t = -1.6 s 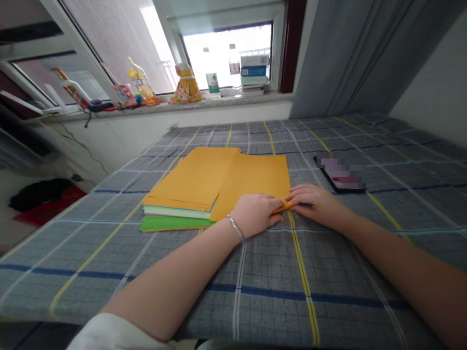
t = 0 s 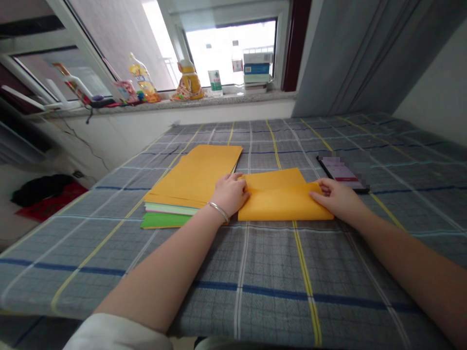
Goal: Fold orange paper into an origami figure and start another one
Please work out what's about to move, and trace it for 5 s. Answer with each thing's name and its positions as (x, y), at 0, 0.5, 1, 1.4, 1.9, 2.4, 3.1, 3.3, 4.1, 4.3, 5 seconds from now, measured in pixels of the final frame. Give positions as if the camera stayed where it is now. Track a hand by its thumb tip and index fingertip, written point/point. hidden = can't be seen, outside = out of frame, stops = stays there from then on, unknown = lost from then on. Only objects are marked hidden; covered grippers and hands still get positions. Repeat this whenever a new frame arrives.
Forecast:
orange paper sheet: (282, 195) (282, 194) (285, 201) (288, 204) (287, 202) (286, 201) (287, 199) (288, 200) (286, 197) stops
left hand: (248, 193)/(244, 193) (248, 190)/(244, 192) (252, 193)/(247, 195) (255, 195)/(251, 197) (254, 189)/(251, 191) (251, 184)/(249, 184) (252, 183)/(250, 173) (253, 181)/(251, 174) (250, 177)/(250, 170) (249, 177)/(251, 171) (249, 179)/(251, 175)
right hand: (309, 193)/(308, 190) (306, 188)/(305, 186) (313, 202)/(315, 199) (313, 199)/(319, 200) (305, 189)/(307, 190) (304, 186)/(310, 185) (310, 180)/(315, 166) (311, 179)/(312, 166) (312, 177)/(311, 167) (312, 177)/(311, 170) (311, 180)/(306, 174)

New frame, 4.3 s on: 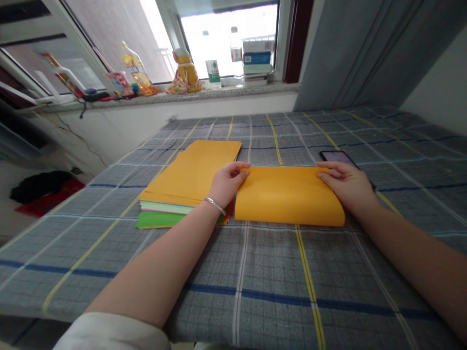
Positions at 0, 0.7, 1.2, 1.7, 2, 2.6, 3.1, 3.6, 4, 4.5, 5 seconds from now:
orange paper sheet: (286, 195) (285, 198) (283, 196) (284, 185) (283, 185) (285, 186) stops
left hand: (248, 174)/(250, 168) (248, 176)/(251, 172) (248, 177)/(251, 172) (248, 173)/(254, 169) (248, 172)/(254, 171) (252, 172)/(258, 169) (264, 175)/(269, 174) (284, 189)/(270, 173) (282, 188)/(271, 173) (276, 187)/(285, 180) (295, 207)/(288, 180)
right hand: (315, 174)/(314, 166) (313, 177)/(308, 171) (309, 179)/(304, 179) (306, 169)/(301, 169) stops

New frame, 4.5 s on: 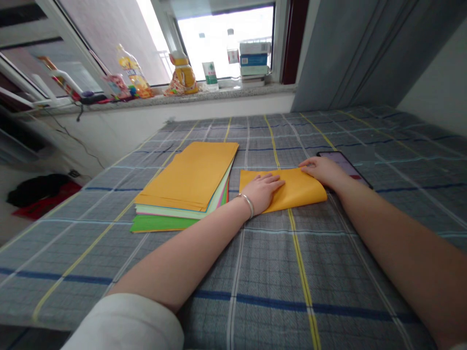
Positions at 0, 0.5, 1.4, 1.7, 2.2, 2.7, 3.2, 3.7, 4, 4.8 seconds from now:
orange paper sheet: (283, 191) (284, 191) (282, 191) (281, 192) (282, 192) (282, 191) (283, 191) (282, 192) (282, 193) (281, 176)
left hand: (273, 189)/(283, 181) (292, 209)/(286, 182) (294, 213)/(285, 180) (292, 215)/(286, 180) unknown
right hand: (302, 169)/(298, 169) (303, 169)/(299, 169) (294, 207)/(291, 211) (294, 211)/(290, 213) (298, 213)/(289, 219) (307, 212)/(301, 219) (332, 211)/(331, 224) (330, 210)/(337, 219) (300, 216)/(292, 210) (291, 197)/(291, 197)

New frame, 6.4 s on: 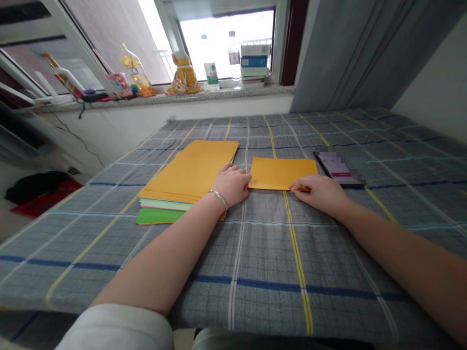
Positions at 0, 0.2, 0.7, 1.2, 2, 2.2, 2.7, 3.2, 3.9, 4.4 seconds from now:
orange paper sheet: (283, 174) (283, 174) (279, 174) (280, 174) (268, 171) (270, 171) (269, 171) (279, 174) (284, 175) (280, 177)
left hand: (244, 186)/(244, 187) (247, 186)/(247, 184) (278, 195)/(271, 196) (276, 196)/(272, 195) (262, 188)/(263, 189) (262, 189)/(263, 190) (261, 189)/(264, 188) (249, 184)/(250, 183) (256, 182)/(253, 181) (247, 176)/(249, 175)
right hand: (296, 190)/(293, 192) (297, 190)/(294, 191) (291, 189)/(286, 189) (290, 193)/(287, 195) (306, 181)/(304, 181) (310, 178)/(308, 180) (302, 185)/(301, 180) (300, 191)/(301, 193) (298, 194)/(296, 195) (308, 187)/(303, 188)

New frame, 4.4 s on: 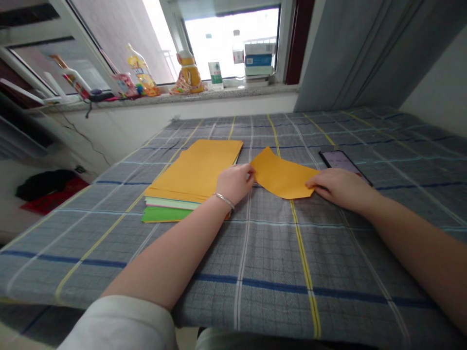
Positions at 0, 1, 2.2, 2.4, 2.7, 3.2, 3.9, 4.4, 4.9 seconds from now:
orange paper sheet: (285, 177) (296, 179) (290, 184) (290, 184) (290, 186) (292, 192) (306, 178) (308, 179) (300, 191)
left hand: (252, 176)/(253, 174) (275, 180)/(274, 183) (267, 173)/(263, 161) (266, 175)/(266, 162) (265, 172)/(268, 164) (272, 174)/(276, 164) (280, 177)/(277, 173) (278, 178)/(272, 181) (280, 172)/(280, 172)
right hand: (314, 187)/(308, 188) (308, 177)/(303, 167) (304, 176)/(310, 165) (303, 177)/(304, 165) (304, 178)/(302, 170) (299, 178)/(294, 172) (309, 159)/(314, 162) (314, 159)/(316, 161) (301, 172)/(300, 173)

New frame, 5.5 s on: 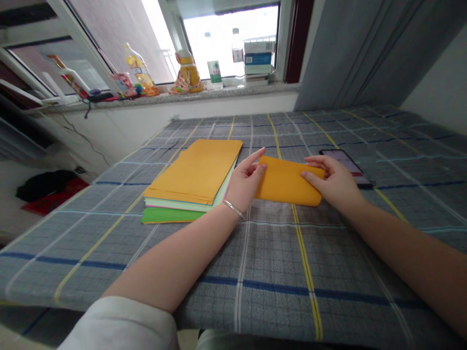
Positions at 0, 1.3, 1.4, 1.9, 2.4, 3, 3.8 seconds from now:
orange paper sheet: (288, 182) (283, 190) (283, 191) (284, 191) (284, 192) stops
left hand: (268, 166)/(266, 151) (257, 178)/(258, 180) (256, 179)/(258, 181) (256, 180)/(258, 181) (266, 182)/(272, 184) (281, 191)/(272, 185) (287, 197)/(286, 180)
right hand: (300, 173)/(304, 162) (294, 178)/(291, 178) (295, 179)/(291, 179) (296, 179)/(291, 180) (295, 179)/(291, 180) (295, 178)/(290, 180) (297, 176)/(293, 177)

